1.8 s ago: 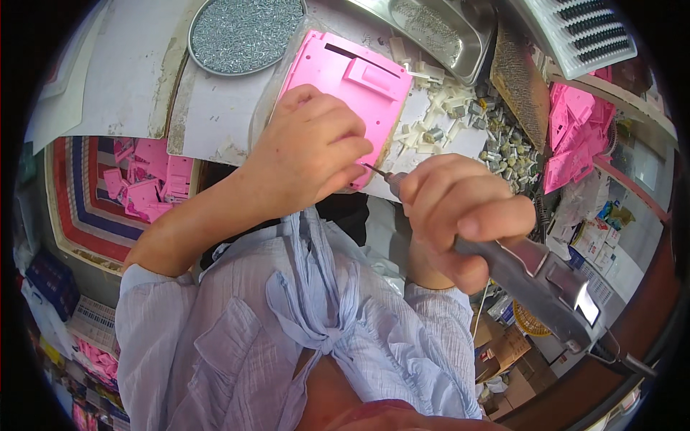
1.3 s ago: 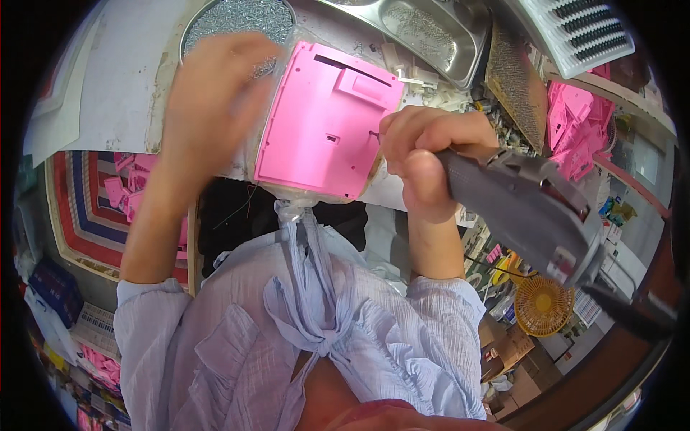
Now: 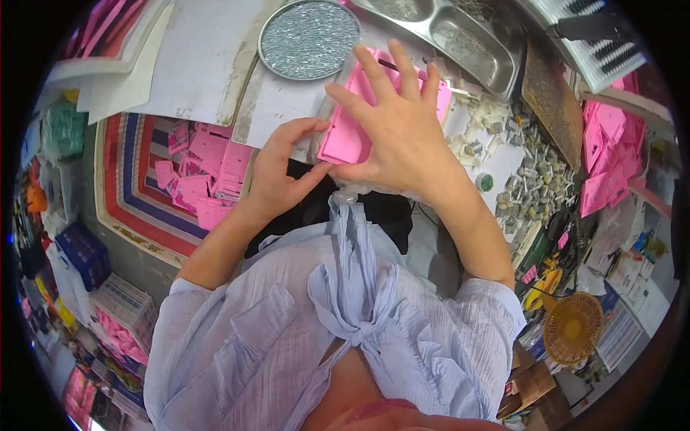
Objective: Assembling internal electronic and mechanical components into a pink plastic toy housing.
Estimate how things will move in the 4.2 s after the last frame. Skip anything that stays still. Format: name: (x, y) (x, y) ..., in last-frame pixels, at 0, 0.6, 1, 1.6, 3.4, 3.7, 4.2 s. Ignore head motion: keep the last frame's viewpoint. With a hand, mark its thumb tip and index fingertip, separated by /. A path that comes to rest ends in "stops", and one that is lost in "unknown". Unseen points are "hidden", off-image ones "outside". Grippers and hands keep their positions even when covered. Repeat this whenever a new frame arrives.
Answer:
pink plastic back cover: (372, 113) (374, 115) (373, 106) (163, 51) (180, 47) (180, 46) (198, 35)
pink toy housing with electronics: (372, 124) (381, 124) (375, 141) (385, 117) stops
left hand: (326, 164)/(315, 119) (334, 166)/(328, 129) (322, 169)/(310, 122) (134, 69)/(135, 57) (164, 70)/(147, 64) (157, 74)/(135, 64) (389, 146)/(420, 123)
right hand: (345, 153)/(343, 88) (348, 156)/(348, 110) (347, 131)/(355, 66) (438, 153)/(443, 142) (425, 136)/(432, 118) (425, 131)/(430, 122) (422, 125)/(428, 125)

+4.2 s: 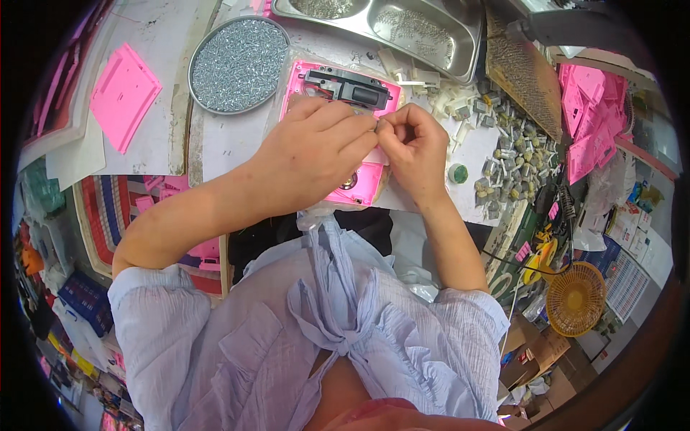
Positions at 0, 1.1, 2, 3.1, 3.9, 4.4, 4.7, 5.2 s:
pink plastic back cover: (125, 98) (125, 98) (135, 90) (276, 208) (406, 145) (389, 113) (398, 142) (499, 161)
left hand: (344, 162)/(372, 132) (294, 144)/(324, 114) (131, 68)/(119, 50) (281, 189)/(293, 138) (292, 104)/(288, 23) (346, 122)/(354, 54) (349, 176)/(355, 85) (315, 212)/(338, 160)
right hand: (379, 128)/(386, 127) (385, 145)/(382, 128) (396, 175)/(397, 151) (371, 169)/(375, 153) (444, 198)/(457, 158) (429, 158)/(444, 116) (432, 182)/(455, 144) (513, 206)/(524, 185)

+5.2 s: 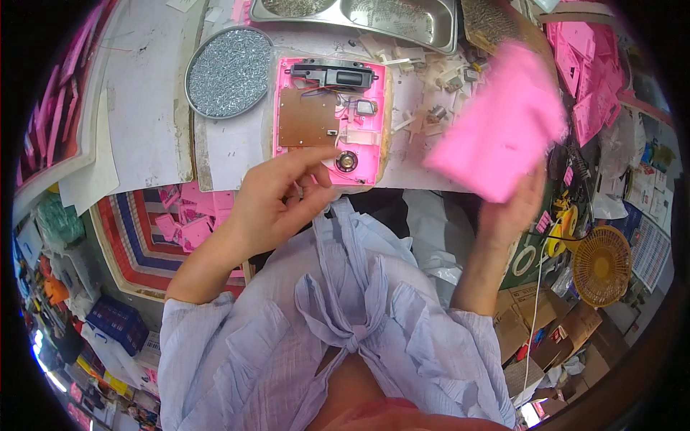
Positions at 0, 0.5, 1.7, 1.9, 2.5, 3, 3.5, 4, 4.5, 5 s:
pink plastic back cover: (499, 124) (474, 124) (325, 122) stops
left hand: (320, 198)/(333, 144) (323, 172)/(334, 143) (281, 138)/(267, 100) (280, 139)/(269, 102) (301, 158)/(314, 123) (233, 97)/(228, 89) (197, 92)/(198, 87) (256, 93)/(254, 97) (228, 128)/(226, 133) (328, 139)/(337, 120)
right hand: (522, 169)/(530, 146) (496, 164)/(500, 136) (362, 157)/(373, 104) (361, 158)/(370, 105) (363, 149)/(365, 100) (340, 32)/(331, 18) (219, 68)/(220, 66) (367, 35)/(369, 29) (386, 70)/(389, 63) (369, 59)/(374, 56)

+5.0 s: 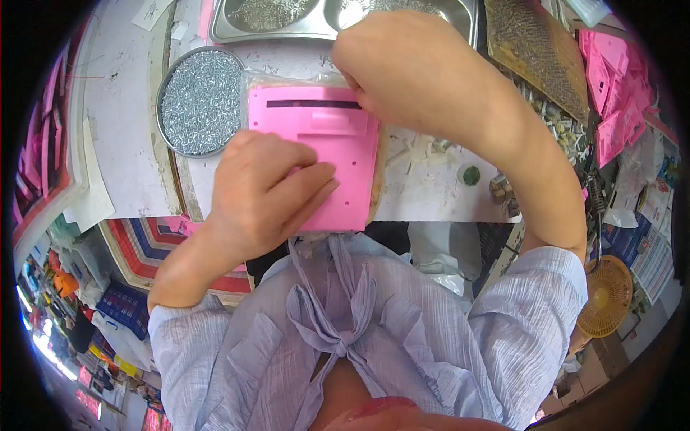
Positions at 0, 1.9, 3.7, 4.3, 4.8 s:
grey electric screwdriver: hidden hidden (571, 310) (474, 398) (505, 370)
left hand: (313, 183)/(320, 169) (303, 190)/(327, 169) (279, 168)/(274, 162) (321, 213)/(313, 213) (298, 181)/(286, 169)

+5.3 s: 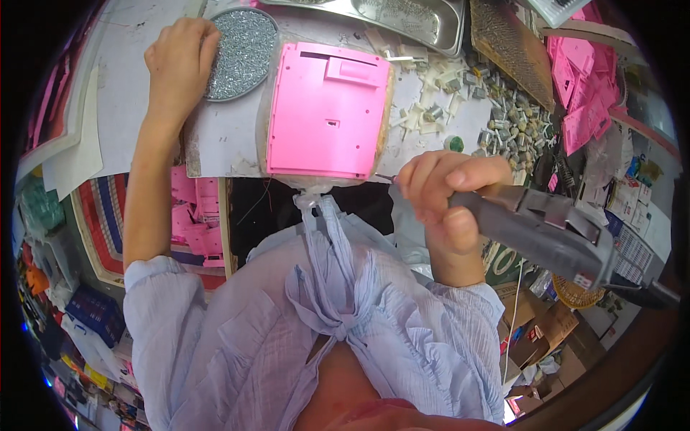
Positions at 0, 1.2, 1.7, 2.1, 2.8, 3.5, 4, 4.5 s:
grey electric screwdriver: (523, 228) (455, 264) (459, 227) (493, 172) (503, 54) (418, 18) outside outside
pink plastic back cover: (327, 111) (332, 109) (333, 107) (333, 103) (332, 105) (309, 110) stops
left hand: (218, 36)/(215, 33) (330, 139)/(338, 124) (333, 140)/(344, 123) (331, 148)/(341, 128) (333, 153)/(336, 140) (308, 131)/(302, 123) (265, 89)/(258, 89) (234, 86)/(221, 99)
right hand: (447, 225)/(461, 168) (368, 233)/(389, 211) (359, 197)/(382, 178) (379, 139)/(400, 128) (396, 44)/(410, 32) (371, 102)/(343, 40) outside (271, 9)/(298, 2)

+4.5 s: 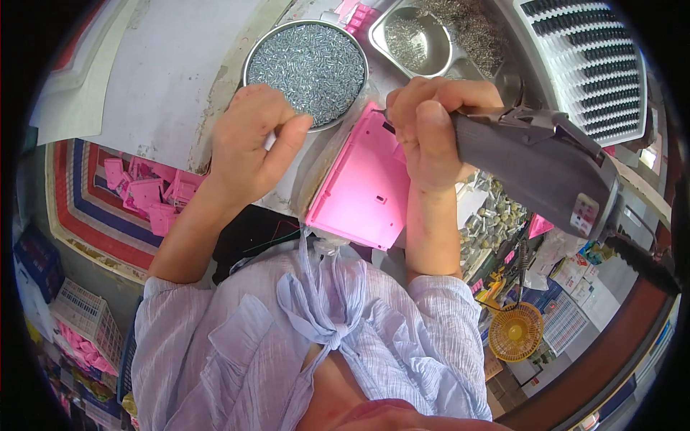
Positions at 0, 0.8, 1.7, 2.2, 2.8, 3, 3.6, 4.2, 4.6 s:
grey electric screwdriver: (523, 162) (522, 284) (488, 312) (440, 269) (467, 349) (460, 342) (396, 314) (518, 254) (517, 283)
pink plastic back cover: (364, 181) (364, 181) (364, 181) (364, 181) (364, 181) (364, 181) (377, 172) (388, 186) (384, 188)
left hand: (305, 121)/(287, 131) (340, 166)/(339, 161) (329, 183)/(327, 164) (294, 70)/(280, 72) (326, 208)/(321, 200) (318, 206)/(332, 198) (317, 202)/(351, 188) (367, 205)/(390, 200) (366, 205)/(385, 200)
right hand: (417, 99)/(436, 103) (463, 296)/(470, 213) (420, 296)/(438, 235) (316, 223)/(343, 206) (411, 348)/(421, 280) (396, 332)/(404, 274) (303, 274)/(319, 255) (482, 224)/(495, 212) (468, 239)/(473, 232)

